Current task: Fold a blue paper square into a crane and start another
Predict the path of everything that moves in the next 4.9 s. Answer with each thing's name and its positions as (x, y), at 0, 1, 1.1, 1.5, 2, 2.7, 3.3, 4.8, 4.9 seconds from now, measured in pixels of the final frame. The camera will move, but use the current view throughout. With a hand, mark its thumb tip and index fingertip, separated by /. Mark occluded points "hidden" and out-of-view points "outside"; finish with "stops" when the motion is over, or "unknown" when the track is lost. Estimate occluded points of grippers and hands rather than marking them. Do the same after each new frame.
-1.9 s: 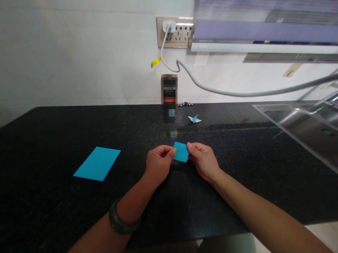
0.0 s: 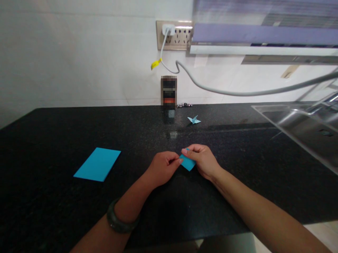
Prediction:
folded blue origami paper: (187, 161) (181, 150) (182, 152) (177, 156) (180, 159) (173, 162) (171, 160) (170, 163) (170, 164)
left hand: (182, 159)/(178, 168) (176, 150)/(178, 146) (175, 151)/(178, 146) (174, 149)/(176, 147) (180, 156)/(182, 154) (176, 152)/(178, 155) (173, 150)/(176, 152) (176, 149)/(175, 155) (177, 151)/(174, 155)
right hand: (182, 150)/(184, 154) (185, 152)/(179, 149) (184, 154)/(179, 149) (181, 157)/(176, 151) (183, 151)/(182, 152) (186, 160)/(175, 156) (183, 165)/(172, 156) (184, 165)/(172, 159) (184, 165)/(172, 160)

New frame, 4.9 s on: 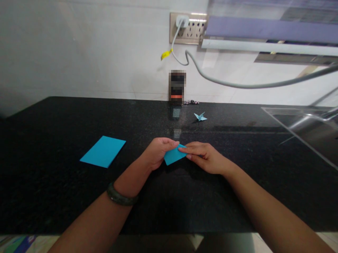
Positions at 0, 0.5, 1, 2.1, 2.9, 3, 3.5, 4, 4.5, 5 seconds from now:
folded blue origami paper: (174, 155) (178, 155) (180, 159) (180, 152) (183, 156) (184, 156) (182, 158) (180, 164) (185, 163) (187, 165)
left hand: (182, 143)/(179, 146) (183, 145)/(181, 148) (184, 149)/(181, 151) (183, 143)/(180, 145) (185, 146)/(183, 150) (186, 146)/(183, 151) (186, 146)/(185, 152) (188, 146)/(184, 157) (187, 144)/(193, 152) (190, 148)/(191, 153)
right hand: (188, 157)/(177, 151) (184, 147)/(184, 150) (184, 150)/(185, 154) (180, 149)/(185, 152) (191, 140)/(190, 148) (191, 140)/(189, 146) (190, 142)/(188, 144) (187, 147)/(187, 147) stops

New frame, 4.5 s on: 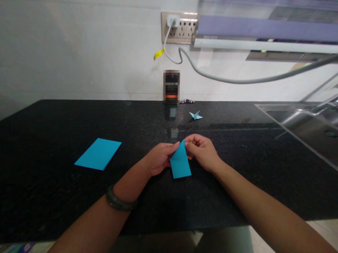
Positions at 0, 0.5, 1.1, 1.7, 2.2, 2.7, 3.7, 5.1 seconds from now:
left hand: (182, 143)/(188, 150) (184, 146)/(186, 152) (184, 145)/(183, 151) (181, 145)/(181, 150) (182, 146)/(182, 151) (181, 144)/(182, 149) (181, 144)/(182, 152) (186, 152)/(181, 158)

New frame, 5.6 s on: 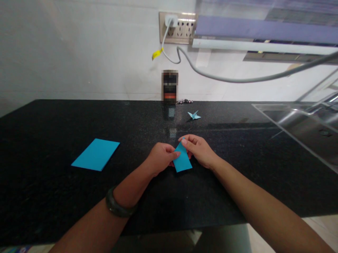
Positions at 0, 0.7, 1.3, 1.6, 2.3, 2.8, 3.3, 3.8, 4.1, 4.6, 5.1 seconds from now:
folded blue origami paper: (182, 157) (183, 159) (178, 146) (176, 150) (177, 155) (178, 156) (178, 157) (176, 159) stops
left hand: (180, 153)/(179, 157) (183, 156)/(179, 160) (175, 140)/(176, 144) (173, 151)/(171, 144) (170, 158)/(172, 153) (171, 159)/(172, 155) (172, 158)/(173, 155) (172, 158)/(171, 157) (173, 157)/(172, 156) (172, 158)/(171, 155) (172, 158)/(174, 155)
right hand: (179, 143)/(180, 144) (192, 130)/(191, 135) (186, 144)/(180, 145) (186, 145)/(179, 143) (181, 151)/(179, 143) (183, 153)/(181, 144) (184, 152)/(183, 147) (181, 155)/(178, 156) (180, 159)/(178, 160) (180, 160)/(178, 164) (182, 162)/(181, 164)

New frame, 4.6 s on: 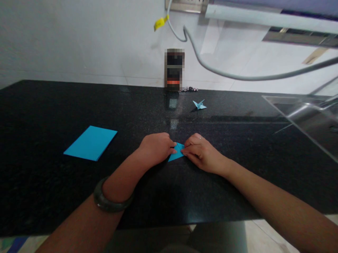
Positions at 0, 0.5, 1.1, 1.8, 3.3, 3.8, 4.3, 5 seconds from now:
left hand: (175, 150)/(173, 147) (175, 150)/(177, 147) (175, 150)/(174, 147) (175, 150)/(175, 147) (175, 149)/(175, 149) (175, 151)/(177, 144) (178, 152)/(178, 145) (182, 153)/(178, 147)
right hand: (184, 153)/(182, 156) (186, 154)/(184, 156) (186, 155)/(185, 158) (187, 157)/(186, 161) (188, 162)/(188, 166) (189, 162)/(188, 167) (191, 162)/(184, 164) (195, 159)/(186, 162)

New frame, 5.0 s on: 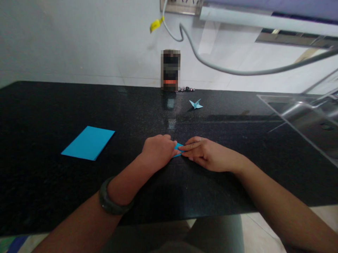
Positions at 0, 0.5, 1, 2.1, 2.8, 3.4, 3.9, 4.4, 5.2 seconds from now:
folded blue origami paper: (178, 150) (180, 150) (181, 149) (178, 151) (183, 139) (181, 137) (180, 146) (177, 141) (177, 136)
left hand: (179, 151)/(174, 145) (178, 149)/(174, 146) (178, 151)/(174, 145) (183, 156)/(172, 150) (184, 142)/(182, 149) (184, 135)/(182, 138) (183, 135)/(181, 142) (175, 131)/(173, 134) (175, 131)/(177, 133)
right hand: (191, 156)/(182, 160) (188, 151)/(178, 148) (198, 154)/(188, 151) (182, 150)/(179, 145) (185, 135)/(186, 132) (185, 137)/(190, 144) (183, 137)/(187, 146) (185, 136)/(189, 143) (179, 144)/(181, 139)

